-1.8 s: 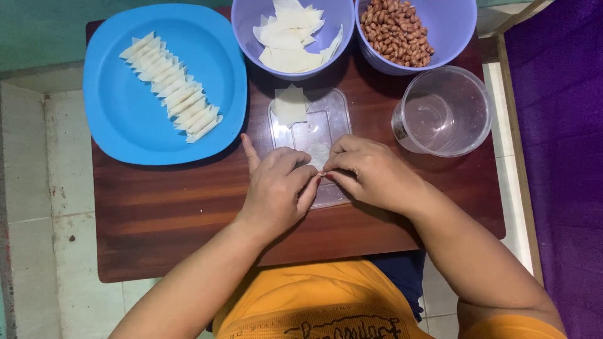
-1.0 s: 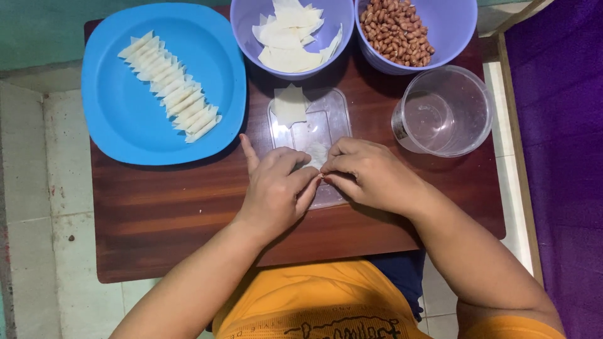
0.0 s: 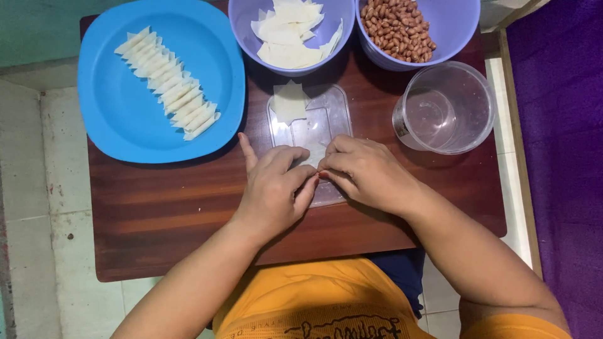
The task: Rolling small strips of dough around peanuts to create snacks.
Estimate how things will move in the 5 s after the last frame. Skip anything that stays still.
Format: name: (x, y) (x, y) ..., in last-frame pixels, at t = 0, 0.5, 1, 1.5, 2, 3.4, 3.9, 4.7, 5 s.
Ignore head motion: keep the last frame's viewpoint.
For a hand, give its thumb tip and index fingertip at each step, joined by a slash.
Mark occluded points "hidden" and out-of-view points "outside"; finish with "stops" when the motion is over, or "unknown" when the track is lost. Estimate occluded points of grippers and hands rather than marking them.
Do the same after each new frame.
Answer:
right hand: (325, 172)/(327, 173) (325, 172)/(327, 173) (325, 178)/(325, 172) (323, 173)/(324, 172) (323, 174)/(324, 171) (336, 165)/(320, 157) (329, 171)/(325, 166) (337, 167)/(321, 163) (338, 168)/(321, 163)

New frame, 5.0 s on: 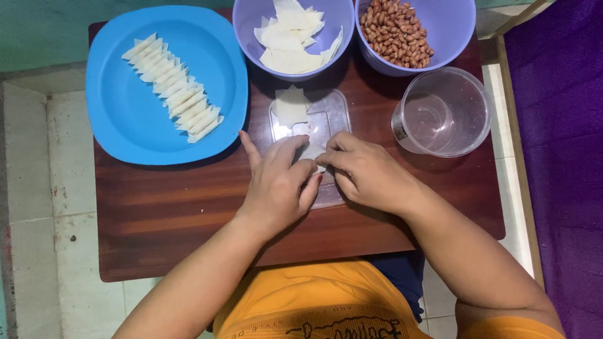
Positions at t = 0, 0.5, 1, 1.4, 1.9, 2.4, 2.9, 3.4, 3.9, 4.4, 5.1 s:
left hand: (316, 174)/(313, 168) (316, 170)/(314, 167) (313, 169)/(313, 166) (314, 170)/(312, 165) (312, 167)/(312, 163) (314, 167)/(312, 163) (313, 165)/(311, 163) (312, 164)/(311, 160) (311, 163)/(309, 156) (309, 165)/(301, 162) (311, 164)/(308, 159)
right hand: (338, 170)/(323, 165) (337, 169)/(324, 160) (325, 172)/(327, 167) (324, 170)/(326, 168) (330, 174)/(324, 161) (324, 171)/(327, 165) (323, 168)/(326, 163) stops

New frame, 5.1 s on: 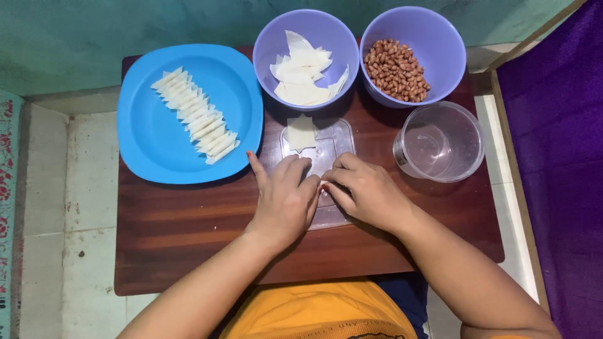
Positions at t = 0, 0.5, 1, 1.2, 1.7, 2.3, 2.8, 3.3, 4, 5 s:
right hand: (328, 187)/(326, 180) (330, 191)/(327, 180) (329, 190)/(326, 178) (328, 189)/(325, 176) (326, 185)/(332, 184) (329, 185)/(332, 183) (358, 177)/(348, 168) (437, 150)/(423, 137) (400, 166)/(377, 156) (355, 166)/(329, 168)

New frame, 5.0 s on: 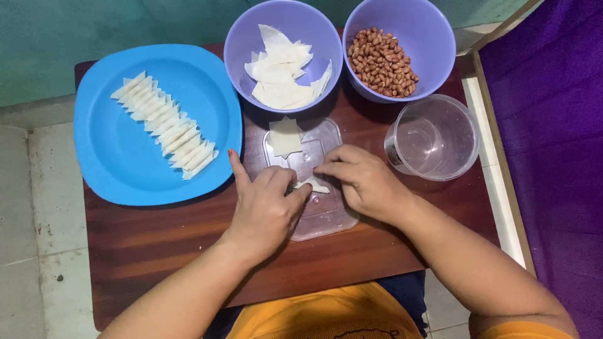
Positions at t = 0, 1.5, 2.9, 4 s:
left hand: (305, 191)/(308, 189) (334, 199)/(312, 169) (318, 189)/(315, 166) (308, 186)/(317, 190)
right hand: (346, 170)/(318, 173) (350, 159)/(323, 160) (351, 162)/(325, 160) (318, 197)/(320, 133)

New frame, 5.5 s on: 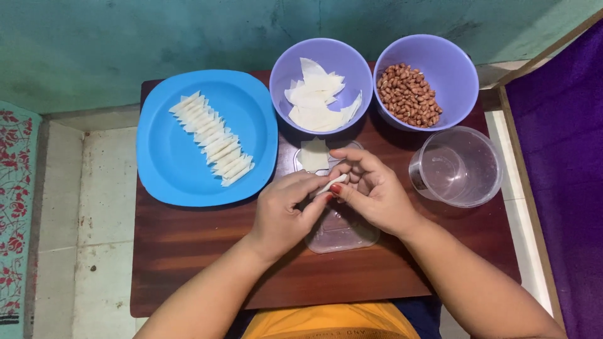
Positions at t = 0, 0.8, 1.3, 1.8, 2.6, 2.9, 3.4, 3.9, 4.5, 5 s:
thin white dough wrapper: (314, 154) (314, 154) (314, 154) (314, 154) (318, 156) (319, 155) (333, 173) (334, 184) stops
left hand: (333, 193)/(334, 179) (195, 131)/(198, 125) (212, 140)/(215, 136) (205, 132)/(201, 135) (311, 172)/(309, 172) (309, 170)/(309, 168) (318, 176)/(321, 178) (332, 185)/(330, 160) (323, 180)/(330, 176) (333, 216)/(335, 209)
right hand: (333, 187)/(333, 150) (337, 185)/(336, 151) (333, 187)/(330, 160) (341, 171)/(339, 160) (344, 165)/(346, 170) (339, 169)/(337, 167) (341, 177)/(346, 143) (342, 174)/(342, 149) (347, 172)/(337, 166) (338, 179)/(350, 186)

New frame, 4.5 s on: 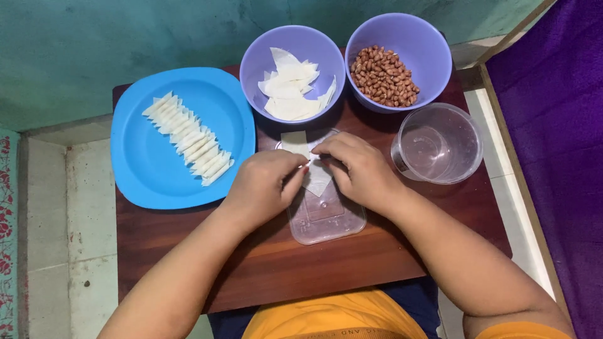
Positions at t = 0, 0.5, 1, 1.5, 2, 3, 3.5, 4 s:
left hand: (303, 170)/(310, 164) (317, 206)/(319, 198) (321, 206)/(318, 199) (317, 206)/(318, 196) (317, 206)/(317, 196) (316, 199)/(315, 192) (317, 196)/(316, 189) (316, 194)/(316, 187)
right hand: (327, 159)/(316, 154) (316, 167)/(330, 173) (425, 88)/(419, 84) (381, 70)/(377, 67) (385, 63)/(383, 60) (324, 187)/(318, 183) stops

